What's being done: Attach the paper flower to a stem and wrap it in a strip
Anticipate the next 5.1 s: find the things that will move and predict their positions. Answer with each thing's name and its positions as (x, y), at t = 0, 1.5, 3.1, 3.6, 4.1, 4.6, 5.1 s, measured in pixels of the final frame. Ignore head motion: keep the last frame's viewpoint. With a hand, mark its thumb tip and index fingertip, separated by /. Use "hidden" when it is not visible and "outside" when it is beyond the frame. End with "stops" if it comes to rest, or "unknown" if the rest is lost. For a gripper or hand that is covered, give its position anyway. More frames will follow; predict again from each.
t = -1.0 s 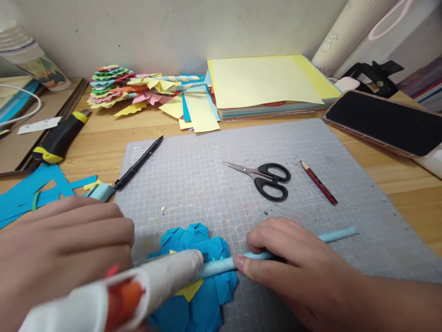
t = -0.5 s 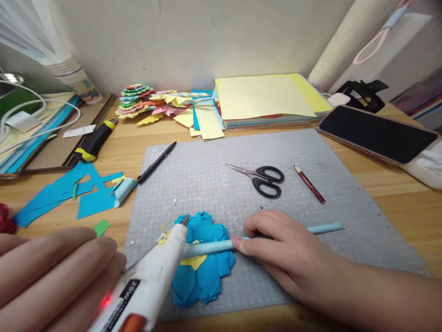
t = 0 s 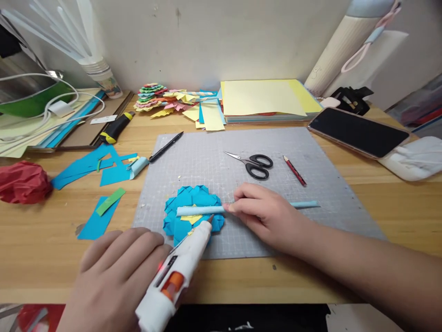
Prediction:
white hot glue gun: hidden (178, 275) hidden hidden outside stops
blue layered paper flower with light blue stem: (193, 214) (195, 214) (192, 218) (191, 219) (191, 218) (189, 218) (198, 170)
right hand: (236, 210)/(227, 216) (238, 210)/(227, 215) (236, 212)/(223, 217) (235, 213)/(222, 218) (234, 212)/(224, 220) (236, 213)/(221, 208) (235, 192)/(231, 195)

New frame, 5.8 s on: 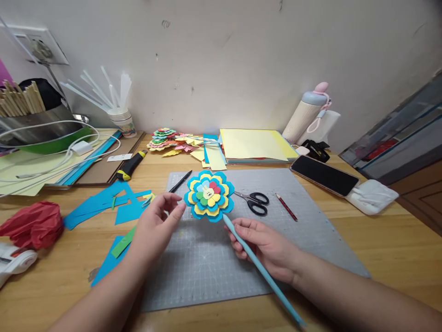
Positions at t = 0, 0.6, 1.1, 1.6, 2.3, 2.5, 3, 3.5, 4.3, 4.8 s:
blue layered paper flower with light blue stem: (210, 196) (208, 198) (208, 198) (209, 198) (207, 197) (208, 197) (207, 198) (221, 193) (204, 217) (205, 217)
left hand: (185, 202)/(181, 203) (200, 217)/(196, 222) (202, 219)/(197, 223) (201, 220)/(194, 228) (201, 220)/(190, 228) (201, 220)/(196, 225) (202, 223)/(196, 227) (181, 212)/(175, 198) (175, 207)/(171, 196) (174, 206)/(171, 196)
right hand: (233, 227)/(231, 232) (230, 231)/(228, 236) (231, 229)/(228, 234) (230, 230)/(228, 235) (230, 230)/(226, 235) (230, 229)/(227, 234) (231, 231)/(226, 235) (249, 221)/(246, 218) (239, 230)/(223, 223) (237, 231)/(223, 225)

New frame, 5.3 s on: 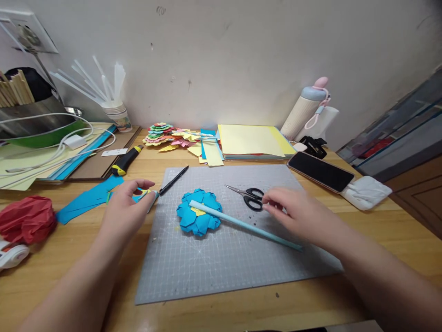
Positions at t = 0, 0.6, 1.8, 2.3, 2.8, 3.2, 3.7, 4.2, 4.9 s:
blue layered paper flower with light blue stem: (200, 211) (198, 206) (172, 174) stops
scissors with red and yellow handles: hidden hidden hidden hidden hidden (254, 143) (258, 150) (272, 169) (250, 178)
pale yellow top sheet and colored papers: (251, 140) (251, 140) (251, 140) (251, 140) (249, 136) (250, 130) (254, 130) (257, 129) (257, 134)
black pen: (173, 181) (171, 184) (147, 171) stops
right hand: (265, 207)/(268, 214) (262, 239)/(266, 243) (234, 166)/(233, 162) (249, 153)/(246, 135) (247, 149)/(242, 143) (248, 149)/(245, 139) (263, 136)/(254, 134) (258, 138)/(253, 138) (248, 155)/(246, 141)

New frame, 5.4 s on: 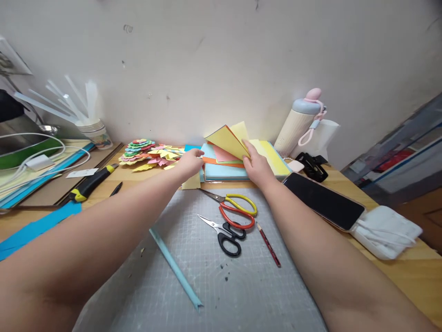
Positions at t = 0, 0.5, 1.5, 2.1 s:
right hand: (245, 158)/(240, 140) (243, 159)/(233, 156) (234, 160)/(233, 159) (240, 152)/(237, 154)

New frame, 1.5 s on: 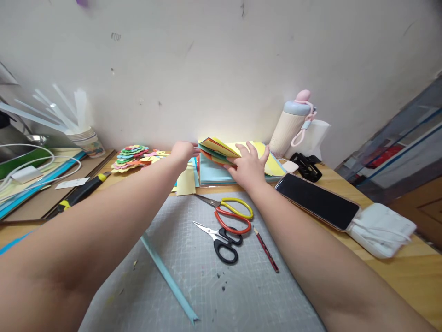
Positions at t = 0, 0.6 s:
right hand: (228, 164)/(227, 163) (234, 155)/(232, 158)

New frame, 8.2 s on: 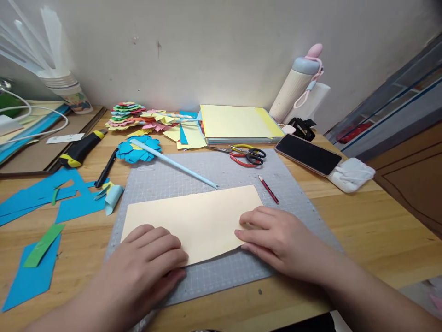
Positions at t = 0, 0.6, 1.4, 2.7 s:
left hand: (181, 267)/(189, 265) (184, 259)/(188, 268) (183, 257)/(188, 268) (178, 266)/(184, 258)
right hand: (245, 242)/(240, 241) (248, 243)/(240, 241) (247, 243)/(240, 241) (250, 238)/(253, 246)

